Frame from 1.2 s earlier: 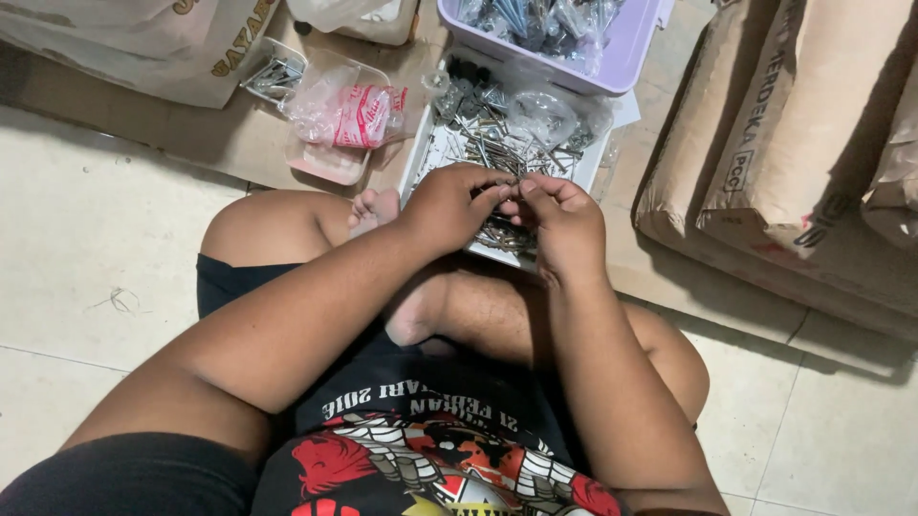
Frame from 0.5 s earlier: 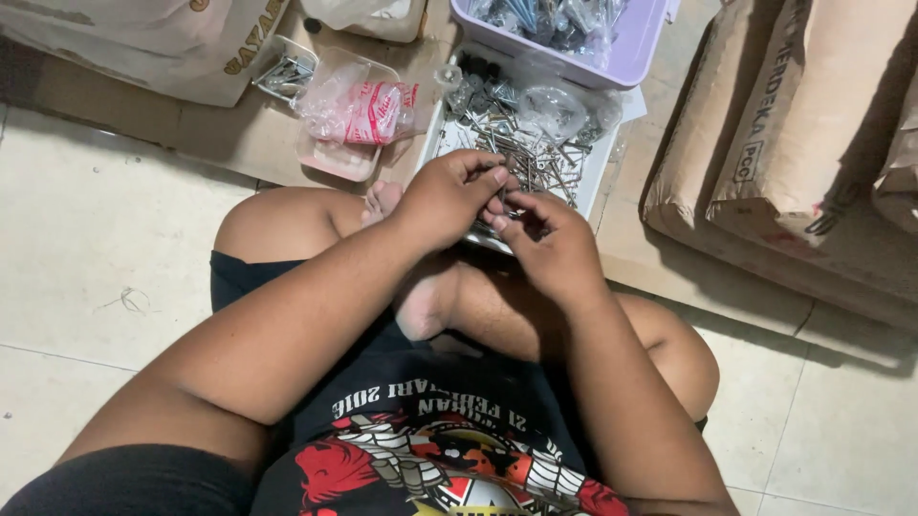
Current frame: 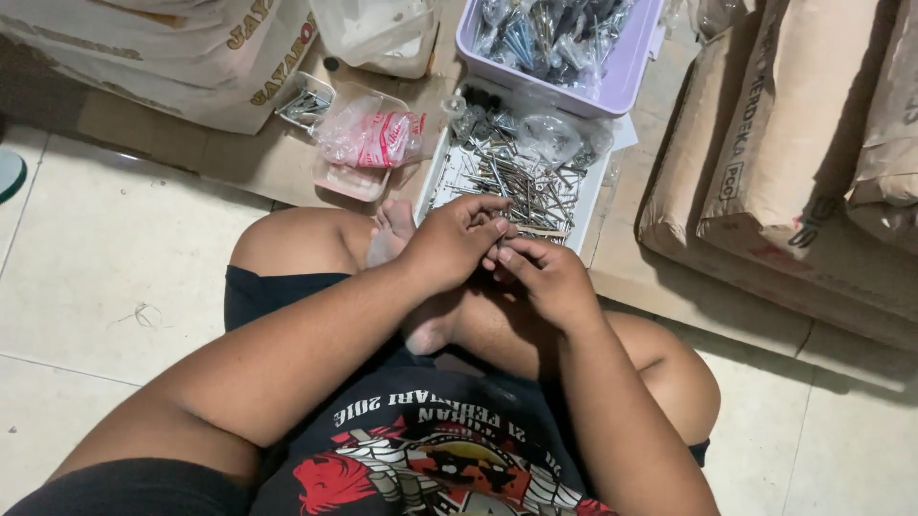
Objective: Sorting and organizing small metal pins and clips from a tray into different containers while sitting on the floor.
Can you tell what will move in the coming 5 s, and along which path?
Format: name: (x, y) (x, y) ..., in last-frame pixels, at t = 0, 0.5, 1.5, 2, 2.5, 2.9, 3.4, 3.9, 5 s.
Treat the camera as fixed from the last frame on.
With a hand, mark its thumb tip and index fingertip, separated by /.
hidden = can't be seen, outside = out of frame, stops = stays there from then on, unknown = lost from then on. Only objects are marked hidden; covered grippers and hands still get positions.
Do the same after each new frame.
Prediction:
bunch of dark metal nails: (501, 234) (494, 234) (488, 254) (497, 243) (501, 261) (536, 304) (513, 269) (443, 168) (459, 192)
left hand: (500, 222)/(506, 202) (508, 239)/(514, 204) (499, 243)/(501, 215) (505, 241)/(495, 261) (509, 261)/(523, 248) (543, 319)/(561, 299) (520, 277)/(533, 260) (456, 169)/(459, 133) (462, 169)/(470, 171)
right hand: (498, 255)/(496, 247) (510, 257)/(502, 247) (490, 271)/(479, 273) (514, 260)/(499, 267) (585, 307)/(526, 292) (607, 349)/(562, 325) (595, 326)/(572, 301) (571, 298)/(581, 279) (555, 189)/(556, 195)

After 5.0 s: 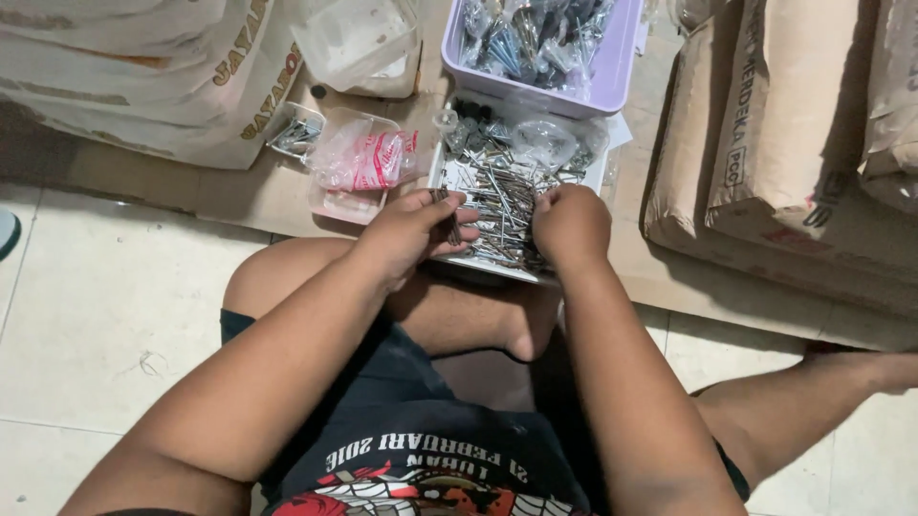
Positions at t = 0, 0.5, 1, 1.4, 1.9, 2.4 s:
bunch of dark metal nails: (448, 216) (480, 225) (485, 245) (456, 242) (396, 215) (397, 234)
left hand: (447, 193)/(457, 193) (449, 171)/(495, 202) (455, 185)/(504, 225) (450, 211)/(463, 215) (388, 188)/(403, 192) (400, 204)/(413, 212)
right hand: (545, 201)/(547, 207) (511, 232)/(508, 229) (506, 243)/(505, 240) (521, 239)/(518, 236) (529, 248)/(533, 236) (495, 260)/(498, 247)

